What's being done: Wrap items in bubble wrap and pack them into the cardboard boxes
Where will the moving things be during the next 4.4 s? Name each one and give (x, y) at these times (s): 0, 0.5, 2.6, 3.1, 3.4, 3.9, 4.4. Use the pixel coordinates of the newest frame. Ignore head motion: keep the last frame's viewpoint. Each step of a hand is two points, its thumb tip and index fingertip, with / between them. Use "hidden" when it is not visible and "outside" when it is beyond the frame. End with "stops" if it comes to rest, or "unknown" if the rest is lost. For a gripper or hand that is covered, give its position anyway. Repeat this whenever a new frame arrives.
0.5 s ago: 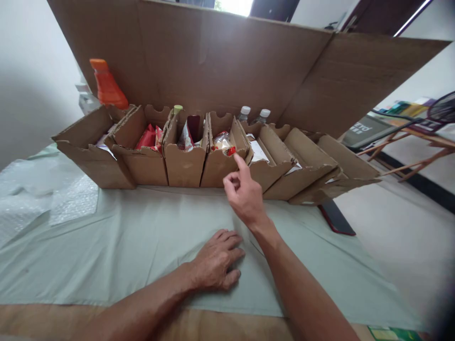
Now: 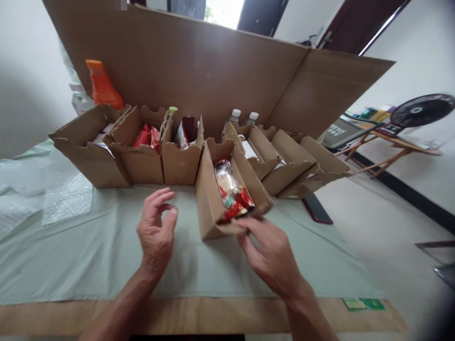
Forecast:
cardboard box holding a red cracker packet: (229, 194) (271, 255) (227, 185) stops
bubble wrap strip: (69, 197) (69, 197) (69, 197) (70, 190) (54, 203) (170, 329) (201, 252)
left hand: (173, 206)/(174, 196) (209, 265)/(207, 227) (155, 259)/(161, 236) (56, 176)/(46, 171) (35, 194)/(35, 202) (165, 325)/(163, 321) (174, 242)/(176, 226)
right hand: (243, 231)/(232, 230) (295, 320)/(297, 304) unknown

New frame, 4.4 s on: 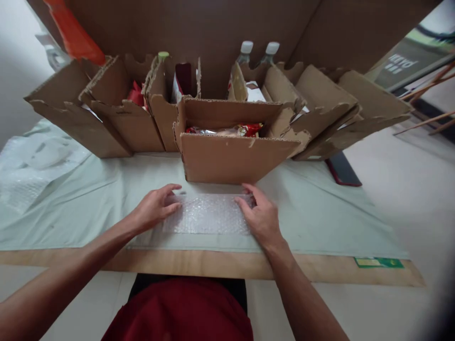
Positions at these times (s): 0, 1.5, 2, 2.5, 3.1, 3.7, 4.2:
bubble wrap strip: (208, 214) (211, 224) (204, 228) (204, 223) (205, 221) (205, 214) (205, 218)
left hand: (178, 205)/(180, 191) (175, 237)/(183, 216) (176, 290)/(196, 248) (180, 252)/(187, 231) (185, 241)/(190, 226) (189, 224)/(195, 216) (191, 236)/(197, 226)
right hand: (240, 197)/(242, 188) (243, 204)/(240, 201) (230, 258)/(219, 220) (211, 244)/(205, 232) (209, 255)/(200, 249) (219, 237)/(213, 229) (216, 230)/(206, 226)

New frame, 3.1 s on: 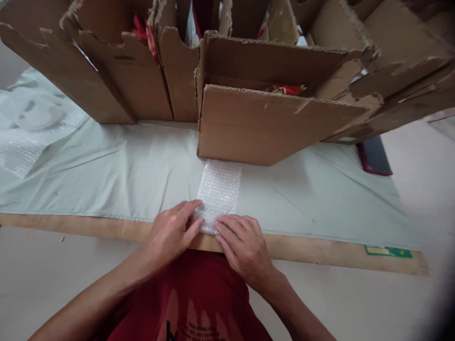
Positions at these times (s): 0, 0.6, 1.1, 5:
cardboard box holding a red cracker packet: (263, 104) (263, 104) (263, 104) (259, 184)
bubble wrap strip: (218, 199) (219, 192) (219, 196) (299, 209)
left hand: (198, 218)/(203, 203) (203, 201)/(209, 194) (204, 214)/(211, 204) (195, 187)/(182, 162)
right hand: (222, 234)/(214, 226) (234, 217)/(229, 208) (232, 210)/(221, 205) (317, 216)/(324, 185)

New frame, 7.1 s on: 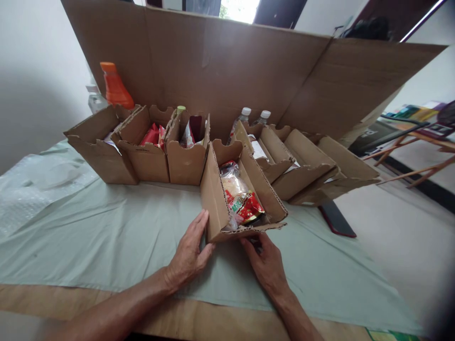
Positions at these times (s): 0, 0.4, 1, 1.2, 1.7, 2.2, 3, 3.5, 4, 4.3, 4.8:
cardboard box holding a red cracker packet: (237, 194) (228, 175) (226, 160) (225, 151) stops
left hand: (208, 242)/(208, 211) (200, 220)/(200, 206) (217, 205)/(220, 191) (215, 202)/(218, 190) (211, 195)/(213, 187) (206, 192)/(206, 182) (205, 192)/(208, 185) (205, 193)/(209, 188) (214, 212)/(217, 203) (203, 259)/(210, 238) (192, 264)/(203, 255)
right hand: (243, 236)/(243, 235) (235, 210)/(235, 220) (232, 201)/(231, 208) (232, 202)/(231, 209) (232, 201)/(231, 209) (233, 200)/(230, 207) (234, 198)/(233, 191) (232, 200)/(229, 192) (228, 203)/(224, 196) (217, 230)/(213, 216) (195, 172)/(195, 151)

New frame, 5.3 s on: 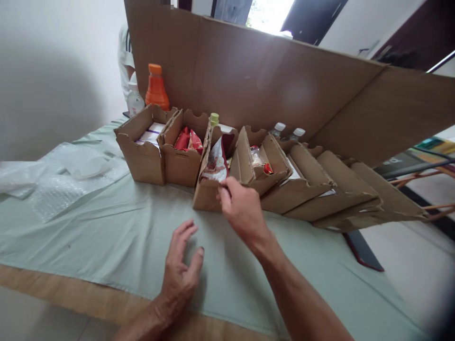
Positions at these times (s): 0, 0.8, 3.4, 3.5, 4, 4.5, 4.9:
cardboard box holding a maroon and white pouch: (215, 173) (267, 276) (285, 218) stops
long bubble wrap strip: (71, 189) (71, 189) (117, 229) (144, 244) (168, 259) (224, 263) (228, 268)
left hand: (196, 247)/(197, 230) (205, 272)/(201, 246) (65, 214)/(91, 198) (90, 232)/(122, 214) (104, 267)/(161, 219) (181, 289)/(182, 269) (168, 236)/(161, 236)
right hand: (221, 188)/(216, 189) outside/(289, 303) (220, 308)/(220, 275) (217, 309)/(218, 272) (204, 337)/(198, 323) (286, 268)/(286, 255) (281, 275)/(283, 256)

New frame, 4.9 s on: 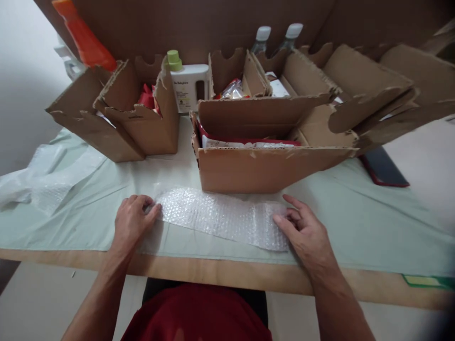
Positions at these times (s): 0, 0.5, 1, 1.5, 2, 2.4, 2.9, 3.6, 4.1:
long bubble wrap strip: (220, 218) (229, 218) (230, 216) (233, 218) (230, 217) (235, 216) (235, 226) (185, 235) (174, 222)
left hand: (156, 203)/(153, 205) (164, 215)/(160, 204) (207, 230)/(213, 214) (182, 230)/(188, 210) (208, 236)/(211, 217) (164, 224)/(166, 214) (158, 218)/(157, 223) (165, 164)/(169, 154) (169, 176)/(173, 158)
right hand: (273, 212)/(279, 195) (290, 210)/(298, 194) (223, 227)/(215, 209) (303, 230)/(302, 216) (234, 230)/(229, 213) (309, 223)/(307, 208) (287, 222)/(290, 223) (203, 284)/(191, 256) (181, 287)/(168, 264)

